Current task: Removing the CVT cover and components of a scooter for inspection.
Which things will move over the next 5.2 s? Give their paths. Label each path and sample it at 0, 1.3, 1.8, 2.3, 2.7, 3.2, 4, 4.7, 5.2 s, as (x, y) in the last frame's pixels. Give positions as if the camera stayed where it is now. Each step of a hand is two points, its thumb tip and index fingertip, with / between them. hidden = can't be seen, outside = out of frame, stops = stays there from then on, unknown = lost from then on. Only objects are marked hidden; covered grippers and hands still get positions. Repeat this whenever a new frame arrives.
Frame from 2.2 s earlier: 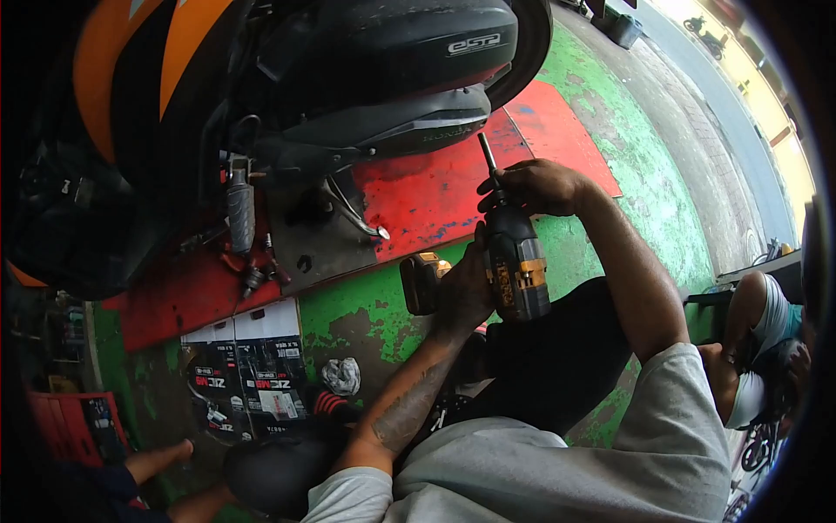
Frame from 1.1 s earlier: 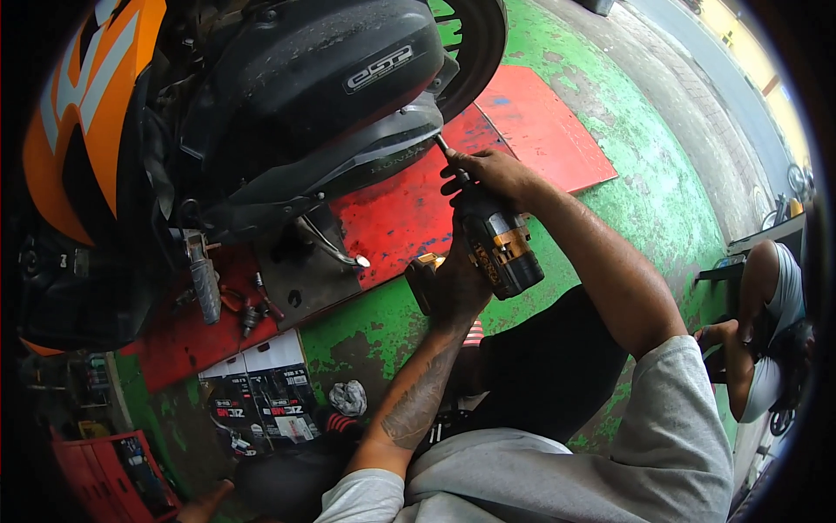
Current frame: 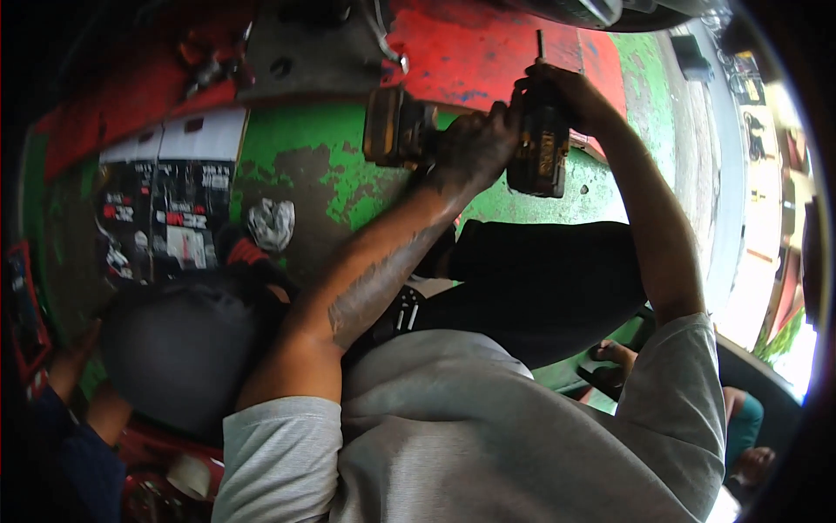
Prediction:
black and yellow cordless impact wrench: (538, 141) (538, 130) (542, 129) (540, 136) (484, 139) (471, 104) (452, 104) (397, 88) (421, 58)
left hand: (491, 140)/(511, 90) (502, 121)/(510, 76) (508, 122)/(512, 80) (500, 130)/(508, 85) (444, 133)/(441, 82) (423, 94)/(409, 49) (402, 90)/(404, 45) (412, 126)/(397, 96) (414, 84)/(424, 71)
right hand: (537, 65)/(521, 71) (541, 68)/(528, 58) (549, 48)/(534, 52) (544, 72)/(536, 72) (483, 37)/(465, 50) (465, 17)/(450, 18) outside/(435, 10) outside/(358, 12) outside

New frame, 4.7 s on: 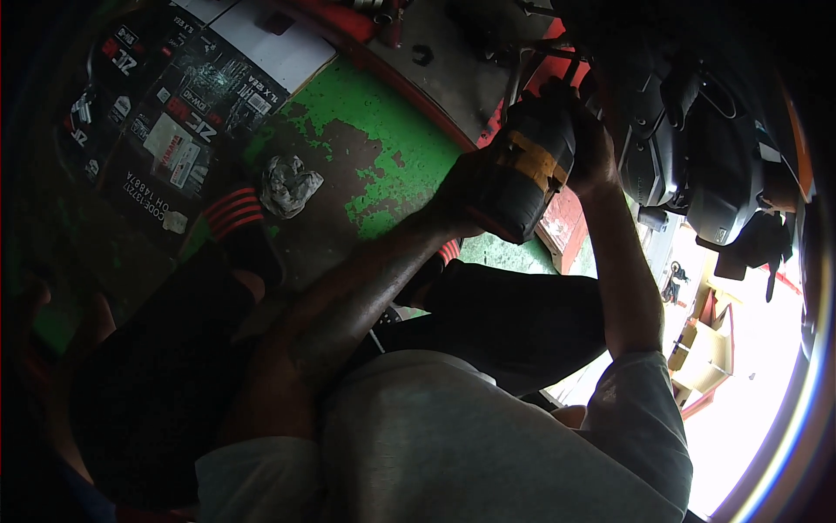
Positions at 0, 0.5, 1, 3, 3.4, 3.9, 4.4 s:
black and yellow cordless impact wrench: (528, 163) (552, 154) (553, 165) (467, 71) (524, 114) (515, 114) (476, 112)
left hand: (527, 202)/(520, 166) (540, 170)/(539, 159) (539, 169)/(546, 160) (493, 122)/(496, 115) (495, 111)/(500, 98) (502, 118)/(499, 97) (493, 111)/(488, 98)
right hand: (572, 96)/(542, 85) (594, 91)/(582, 67) (597, 87)/(572, 67) (582, 44)/(562, 24) (584, 56)/(565, 35) (592, 43)/(547, 26) (579, 42)/(554, 31)

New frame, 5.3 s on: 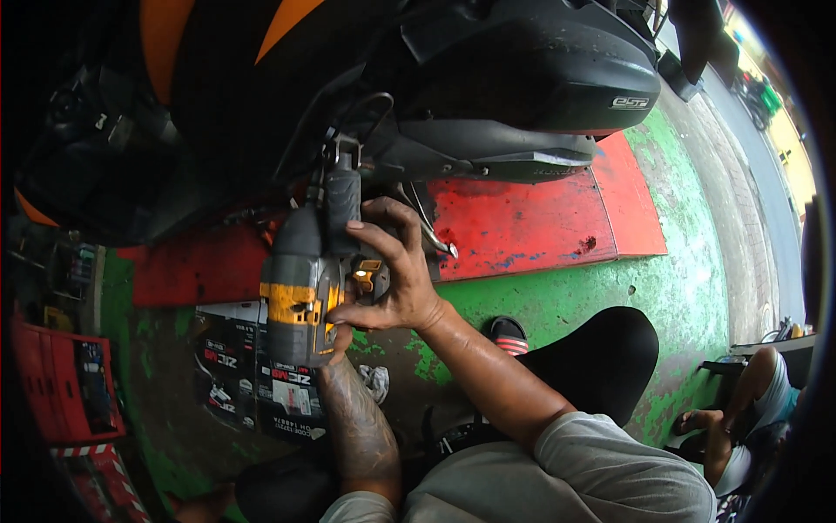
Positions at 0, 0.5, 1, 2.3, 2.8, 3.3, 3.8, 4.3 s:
black and yellow cordless impact wrench: (306, 290) (338, 290) (326, 288) (391, 353) (396, 355) (398, 354) stops
folding passenger footpeg: (342, 207) (366, 180) (373, 137) (368, 133) stops
left hand: (348, 293)/(331, 264) (348, 289)/(340, 270) (346, 296)/(348, 271) (393, 330)/(391, 323) (356, 339)/(347, 328) (345, 157)/(352, 153) (365, 194)/(377, 191) (396, 166)/(399, 172)
right hand: (343, 296)/(365, 216) (338, 243)/(409, 111) (417, 132)/(401, 113) (354, 287)/(352, 291) (489, 222)/(495, 226) (538, 248)/(546, 243) (536, 257)/(533, 256) (484, 181)/(477, 177)

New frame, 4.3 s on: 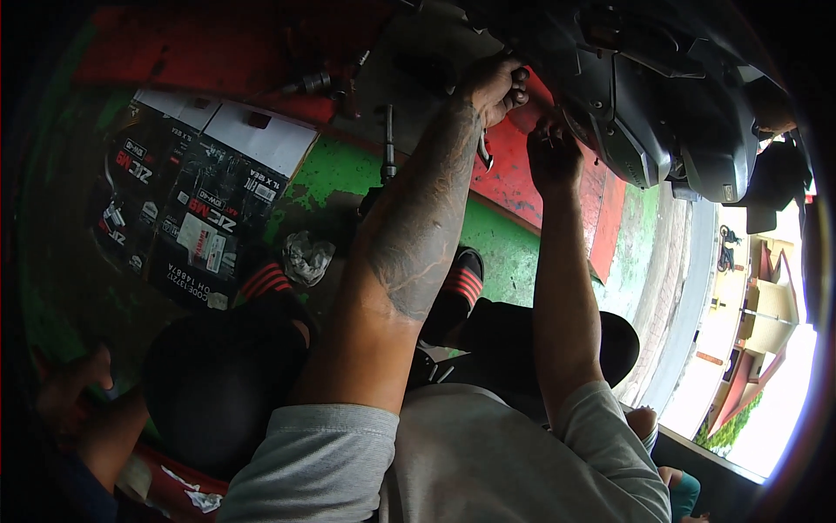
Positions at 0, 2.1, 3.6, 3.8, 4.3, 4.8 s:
bunch of long steel cover bolts: hidden hidden (548, 113) (580, 80) (602, 100) (497, 156)
left hand: (522, 56)/(524, 63) (599, 134)/(609, 122) (566, 84)/(569, 80) (607, 83)/(597, 48) (602, 74)/(591, 82) (502, 107)/(516, 118)
right hand: (559, 129)/(555, 120) (603, 188)/(595, 184) (636, 188)/(634, 184) (637, 210)/(632, 205) (653, 180)/(650, 179) (672, 125)/(666, 122)

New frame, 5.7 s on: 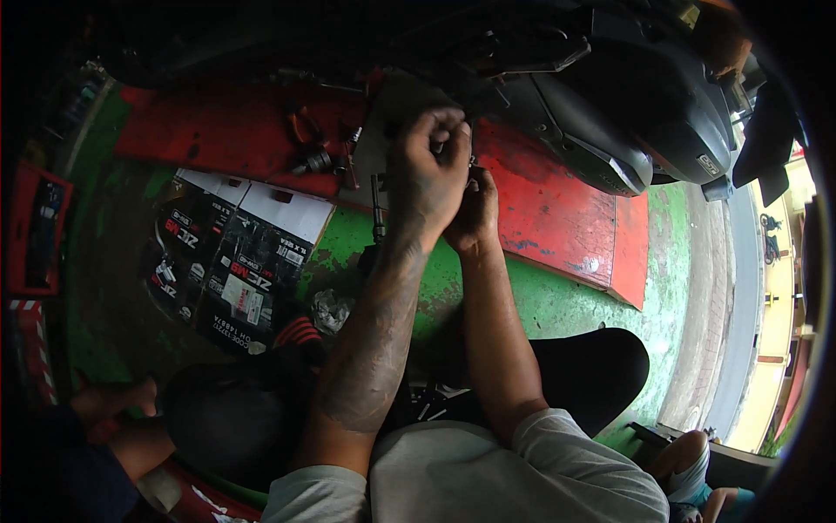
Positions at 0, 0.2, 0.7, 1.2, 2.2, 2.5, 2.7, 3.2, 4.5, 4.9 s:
bunch of long steel cover bolts: (468, 163) (464, 200) (486, 178) (503, 163) (290, 180) (237, 130) (241, 142) hidden (229, 159) (229, 159)
left hand: (468, 132)/(461, 118) (442, 60)/(434, 50) (456, 52)/(460, 48) (379, 130)/(397, 121) (276, 178)/(291, 167) (246, 122)/(251, 137) (239, 139)/(230, 137) (252, 144)/(239, 144) (473, 116)/(466, 108) (463, 100)/(456, 96)
right hand: (478, 166)/(457, 157) (476, 180)/(461, 186) (493, 170)/(498, 163) (496, 163)/(494, 163) (296, 193)/(297, 171) (339, 232)/(343, 220) (327, 240)/(333, 229) (338, 237)/(341, 226) (637, 213)/(624, 193) (645, 192)/(631, 170)

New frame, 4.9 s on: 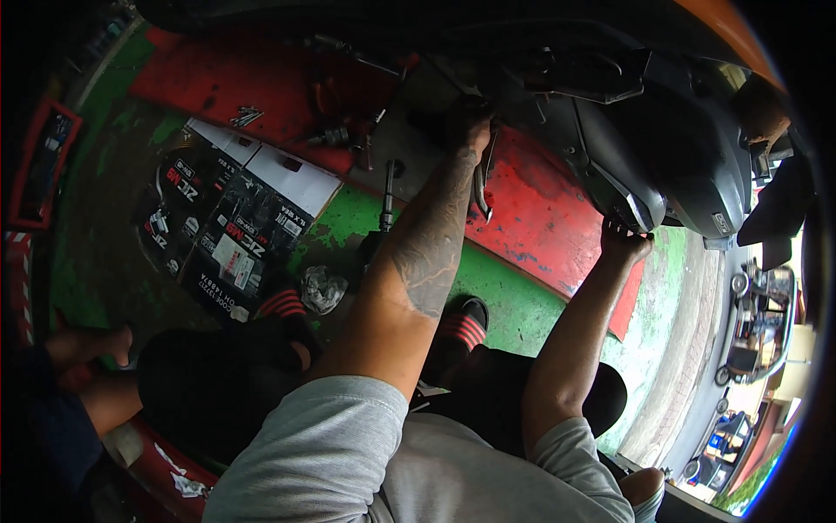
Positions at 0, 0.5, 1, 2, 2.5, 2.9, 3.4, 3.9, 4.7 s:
left hand: (492, 105)/(485, 99) (477, 109)/(471, 99) (553, 77)/(470, 39) (538, 63)/(481, 39) (554, 78)/(507, 41) (535, 104)/(491, 55) (470, 111)/(475, 96) (467, 110)/(469, 105) (471, 100)/(471, 94)
right hand: (652, 232)/(643, 208) (647, 228)/(633, 205) (648, 220)/(636, 198) (646, 217)/(628, 197) (642, 214)/(635, 192) (651, 220)/(645, 195) (661, 218)/(652, 195) (570, 190)/(559, 180) (514, 108)/(502, 101)

